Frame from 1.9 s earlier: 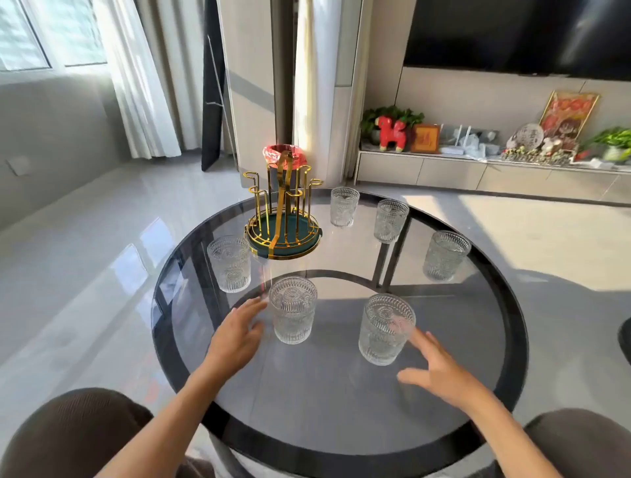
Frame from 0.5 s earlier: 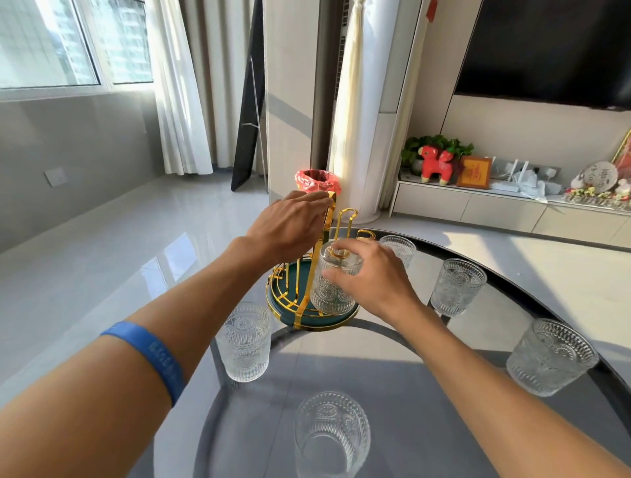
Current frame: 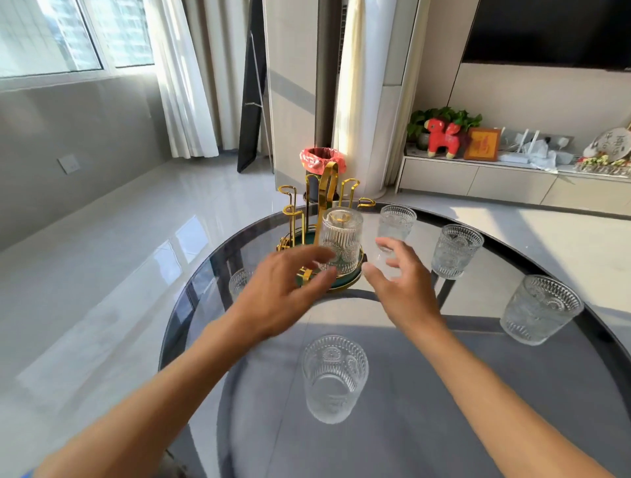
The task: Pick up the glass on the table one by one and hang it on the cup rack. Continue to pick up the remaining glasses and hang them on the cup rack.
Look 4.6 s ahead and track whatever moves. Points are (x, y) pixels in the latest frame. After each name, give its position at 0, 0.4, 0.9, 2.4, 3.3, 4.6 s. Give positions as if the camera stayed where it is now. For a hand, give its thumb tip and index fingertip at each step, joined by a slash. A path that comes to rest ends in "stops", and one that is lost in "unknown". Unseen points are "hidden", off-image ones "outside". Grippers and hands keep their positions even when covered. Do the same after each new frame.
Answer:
clear ribbed glass: (334, 378) (349, 369) (395, 269) (371, 233) stops
clear ribbed glass: (244, 287) (244, 287) (244, 287) (244, 287) (249, 259) (292, 238)
left hand: (345, 295)/(343, 259) (368, 412)/(368, 329) (388, 285)/(381, 248) (209, 229)/(224, 224) (232, 247)/(245, 252) (303, 236)/(300, 208)
right hand: (365, 277)/(372, 256) (373, 341)/(363, 363) (406, 237)/(404, 248) (336, 288)/(336, 259) (236, 262)/(267, 227) (327, 188)/(323, 168)

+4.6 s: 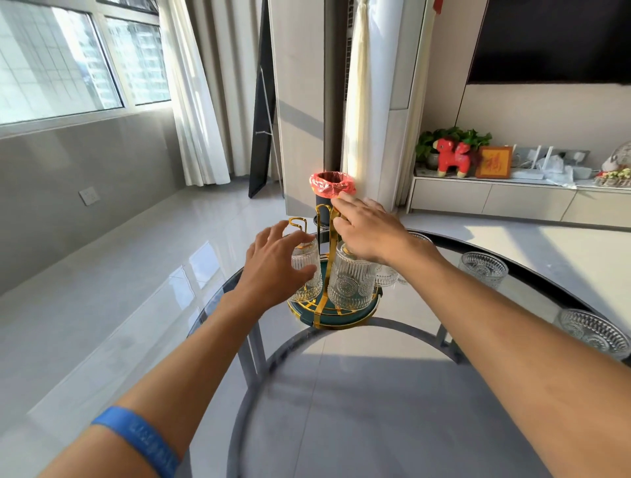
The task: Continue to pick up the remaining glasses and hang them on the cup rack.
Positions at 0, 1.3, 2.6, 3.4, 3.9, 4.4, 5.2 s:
clear ribbed glass: (592, 337) (551, 357) (284, 187) (293, 229) stops
clear ribbed glass: (482, 271) (482, 271) (482, 271) (482, 271) (482, 271) (482, 271) (466, 296)
left hand: (315, 267)/(311, 237) (444, 395)/(428, 357) (285, 179)/(263, 156) (310, 234)/(294, 219) (373, 264)/(377, 250) (438, 369)/(432, 332) (437, 366)/(433, 340)
right hand: (338, 216)/(334, 195) (511, 363)/(551, 349) (340, 208)/(340, 186) (340, 212)/(339, 188) (443, 286)/(434, 287) (471, 341)/(490, 318) (445, 312)/(470, 294)

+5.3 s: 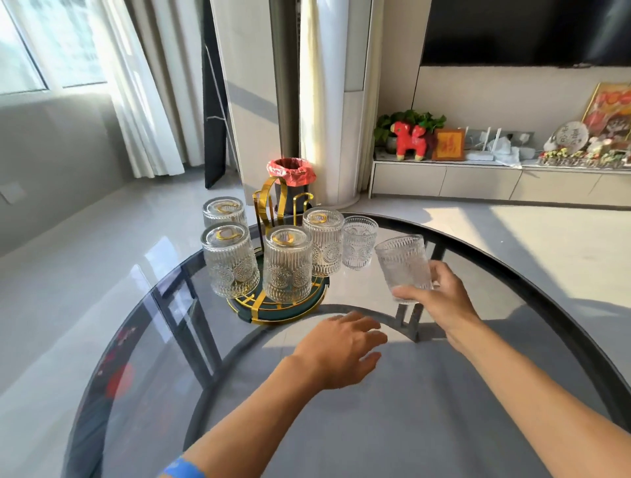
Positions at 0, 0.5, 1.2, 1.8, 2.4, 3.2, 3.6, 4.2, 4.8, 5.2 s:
clear ribbed glass: (404, 266) (343, 136) (299, 188) (295, 209) (302, 205) stops
clear ribbed glass: (358, 241) (358, 241) (358, 241) (358, 241) (358, 241) (363, 250) (371, 189) (249, 172) (200, 183) (187, 163)
left hand: (383, 349)/(385, 333) (268, 179)/(271, 164) (263, 172)/(270, 188) (263, 167)/(262, 195) (262, 196)/(272, 192) (255, 183)/(272, 183) (267, 175)/(266, 156) (228, 140)/(239, 152) (180, 158)/(171, 157) (174, 139)/(152, 133)
right hand: (392, 289)/(412, 266) (331, 144)/(372, 124) (294, 197)/(301, 170) (284, 198)/(296, 198) (373, 245)/(377, 238) (346, 242)/(376, 227) (357, 182)/(399, 163) (325, 139)/(305, 156) (310, 248)/(310, 216) (304, 191)/(292, 180)

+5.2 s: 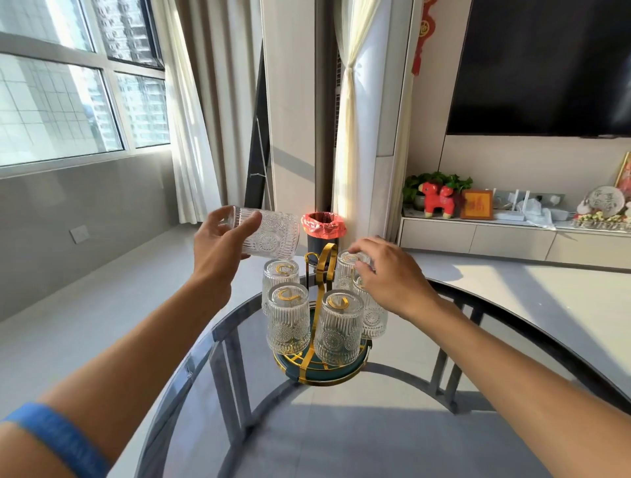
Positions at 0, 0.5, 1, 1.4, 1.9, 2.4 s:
clear ribbed glass: (265, 235) (303, 231) (309, 269) stops
left hand: (259, 216)/(239, 208) (314, 231)/(299, 202) (313, 262)/(320, 246) (305, 277)/(288, 254) (298, 267)/(288, 253) (297, 336)/(296, 293)
right hand: (359, 260)/(348, 250) (326, 266)/(312, 250) (329, 268)/(311, 246) (357, 259)/(356, 241) (357, 280)/(356, 267) (330, 339)/(330, 299)

